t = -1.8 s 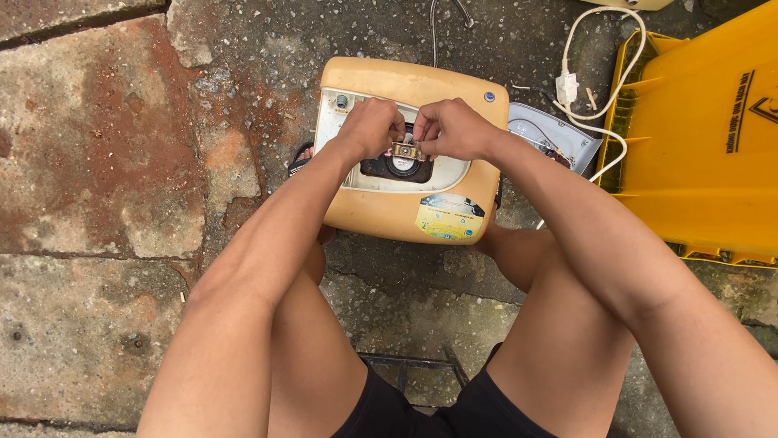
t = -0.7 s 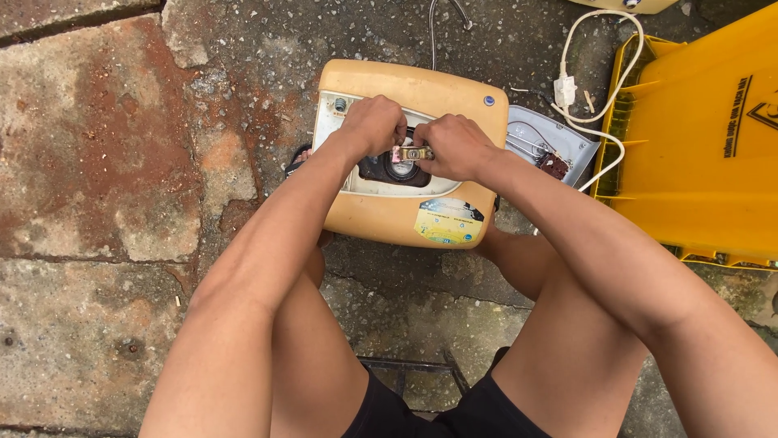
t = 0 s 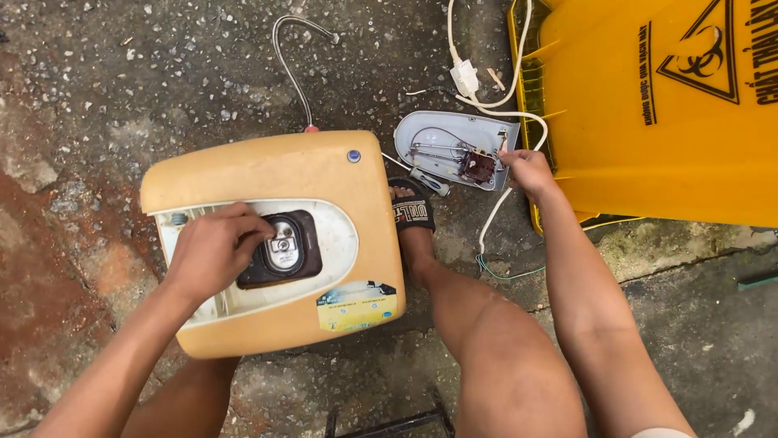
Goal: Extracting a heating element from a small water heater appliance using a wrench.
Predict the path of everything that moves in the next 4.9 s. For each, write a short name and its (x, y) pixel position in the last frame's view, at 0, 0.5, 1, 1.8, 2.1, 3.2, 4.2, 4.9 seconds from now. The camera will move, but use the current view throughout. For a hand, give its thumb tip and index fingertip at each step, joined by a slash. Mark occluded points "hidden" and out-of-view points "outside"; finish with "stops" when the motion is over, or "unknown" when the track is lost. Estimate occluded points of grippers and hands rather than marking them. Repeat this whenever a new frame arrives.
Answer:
heating element with oval steel flange: (282, 246) (282, 242) (282, 239) (288, 242) (291, 250) (301, 238) (284, 250) (298, 238)
left hand: (264, 236)/(268, 236) (265, 233)/(270, 237) (266, 231)/(270, 233) (269, 231)/(276, 232) (275, 229)/(285, 234) (282, 233)/(285, 230) (281, 248)/(272, 253) (290, 242)/(291, 246)
right hand: (499, 153)/(502, 158) (502, 148)/(499, 152) (515, 149)/(517, 142) (320, 252)/(311, 249) (303, 252)/(301, 239) (299, 248)/(303, 250) (298, 238)/(292, 234) (296, 242)/(290, 232)

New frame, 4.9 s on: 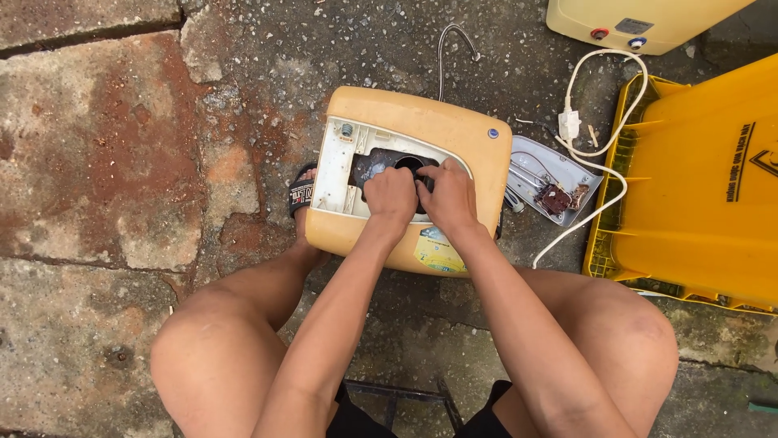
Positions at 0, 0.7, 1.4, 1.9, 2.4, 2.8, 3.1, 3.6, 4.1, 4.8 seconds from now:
heating element with oval steel flange: (417, 185) (399, 179) (411, 182) (410, 191) (415, 187) (407, 186) (411, 192) (418, 184) (415, 181) (413, 179)
right hand: (422, 184)/(419, 175) (422, 179)/(420, 172) (416, 187)/(414, 181) (417, 185)/(410, 184) (418, 193)/(415, 194) (415, 196)/(416, 198) (418, 201)/(416, 201) (424, 192)/(438, 192) (463, 163)/(453, 151) (493, 172)/(481, 158)

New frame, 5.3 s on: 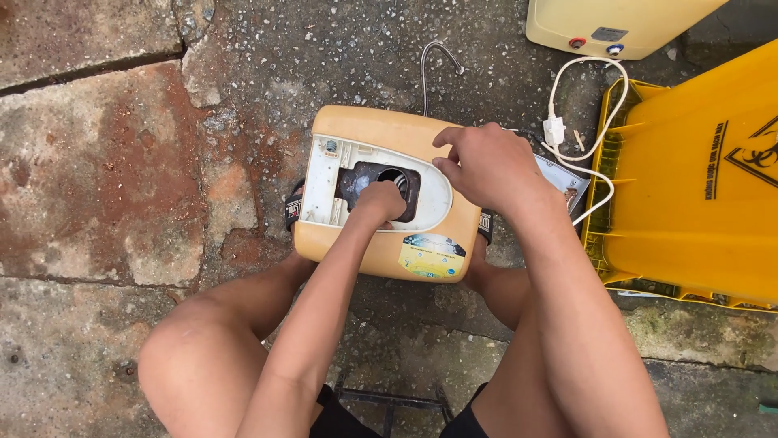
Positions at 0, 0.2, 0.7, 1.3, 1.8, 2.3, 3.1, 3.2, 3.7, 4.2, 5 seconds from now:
heating element with oval steel flange: (396, 183) (396, 180) (393, 184) (383, 192) (379, 189) (375, 187) (398, 118) (400, 116) (405, 122) (362, 120) (335, 24)
left hand: (401, 202)/(396, 211) (403, 186)/(394, 205) (391, 197)/(384, 189) (373, 190)/(367, 196) (361, 185)/(360, 182) (358, 192)/(359, 188) (390, 121)/(387, 103) (396, 107)/(396, 98) (393, 95)/(405, 89) (348, 122)/(361, 67) (334, 47)/(323, 11)
right hand: (447, 160)/(438, 146) (453, 159)/(443, 144) (463, 168)/(454, 158) (457, 165)/(449, 157) (454, 166)/(446, 157) (459, 167)/(450, 156) (453, 166)/(445, 153) (453, 165)/(444, 151) (455, 155)/(456, 135) (474, 171)/(483, 154) (428, 169)/(411, 177)

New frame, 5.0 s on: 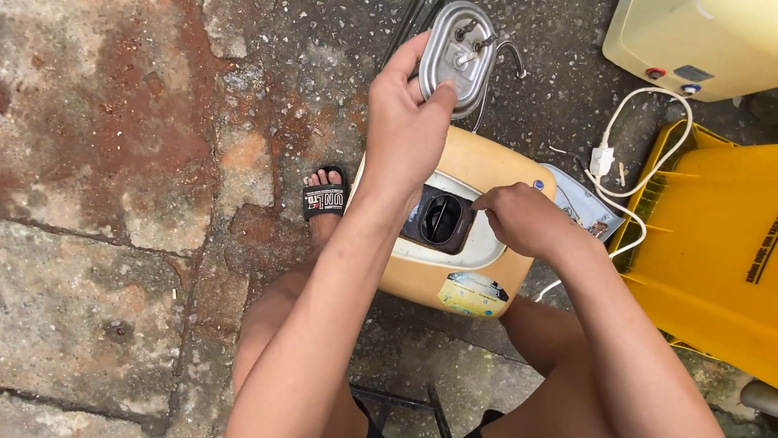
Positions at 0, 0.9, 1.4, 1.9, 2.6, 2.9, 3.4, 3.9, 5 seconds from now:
heating element with oval steel flange: (459, 56) (444, 30) (381, 41) (343, 42) (345, 33) (374, 54) (468, 92) (508, 106) (576, 130)
black oval rubber gasket: hidden hidden hidden hidden hidden hidden (490, 205) (646, 157) (576, 130)
left hand: (453, 86)/(446, 34) (440, 49)/(428, 1) (377, 59)/(355, 27) (337, 60)/(313, 39) (345, 63)/(315, 29) (376, 80)/(348, 40) (452, 102)/(447, 62) (510, 138)/(484, 79) (564, 130)/(557, 86)
right hand: (497, 213)/(472, 211) (435, 244)/(430, 238) (406, 225)/(403, 217) (391, 216)/(392, 205) (419, 202)/(422, 199) (436, 204)/(434, 194) (501, 214)/(487, 191) (682, 187)/(673, 137) (606, 145)/(623, 130)

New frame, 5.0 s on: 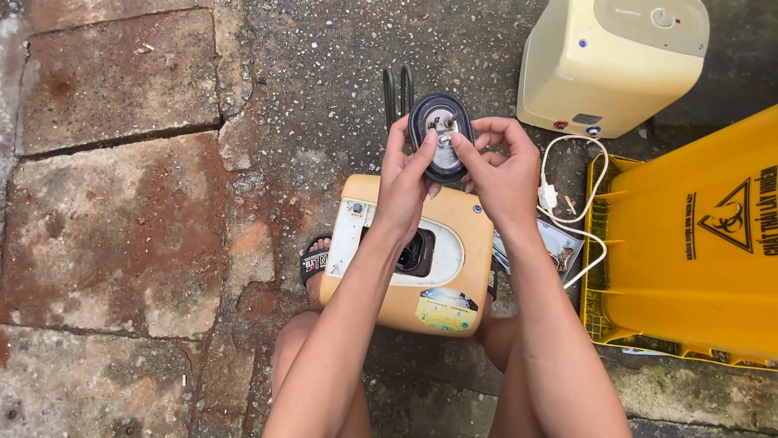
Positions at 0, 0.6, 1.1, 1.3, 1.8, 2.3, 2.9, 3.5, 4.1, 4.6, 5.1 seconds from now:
heating element with oval steel flange: (441, 136) (439, 143) (442, 155) (449, 159) (460, 163) (455, 160) (460, 184) (474, 188) (465, 254) (432, 286) (425, 256)
black oval rubber gasket: (441, 136) (439, 144) (442, 155) (449, 159) (463, 166) (459, 168) (459, 190) (473, 190) (465, 254) (432, 286) (425, 256)
left hand: (430, 135)/(427, 117) (423, 139)/(422, 111) (427, 139)/(436, 123) (427, 138)/(446, 126) (446, 180)/(455, 157) (454, 185)/(462, 163) (458, 201)/(464, 187) (460, 176)/(473, 179) (449, 213)/(461, 224) (422, 229)/(431, 245) (400, 205)/(414, 216)
right hand: (457, 138)/(470, 131) (454, 131)/(454, 126) (479, 118)/(467, 124) (490, 118)/(475, 125) (501, 123)/(480, 138) (469, 170)/(478, 140) (472, 193)/(477, 182) (486, 163)/(488, 176) (489, 198)/(486, 232) (442, 228)/(447, 259) (436, 209)/(435, 232)

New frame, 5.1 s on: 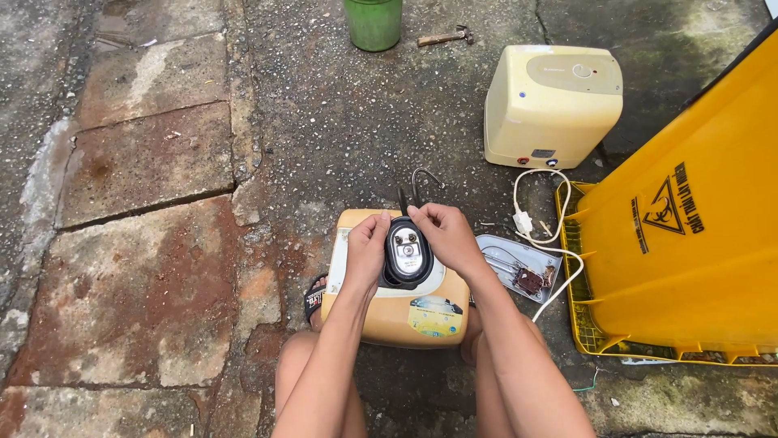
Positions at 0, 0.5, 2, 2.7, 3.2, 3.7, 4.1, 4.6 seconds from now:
heating element with oval steel flange: (407, 251) (415, 226) (430, 210) (401, 191) (378, 203) (384, 215) (404, 290) (422, 285)
black oval rubber gasket: (407, 251) (415, 226) (430, 209) (535, 200) (538, 259) (531, 258) (522, 258) hidden
left hand: (384, 214)/(396, 222) (400, 197)/(402, 205) (404, 188)/(412, 200) (383, 182)/(387, 181) (367, 208)/(365, 198) (373, 213)/(374, 202) (400, 290)/(407, 283) (412, 302)/(416, 286)
right hand: (411, 210)/(412, 229) (414, 188)/(413, 205) (429, 190)/(423, 179) (547, 196)/(540, 190) (541, 270)/(541, 265) (504, 265)/(514, 257) (503, 222)/(506, 207) (474, 275)/(473, 258)

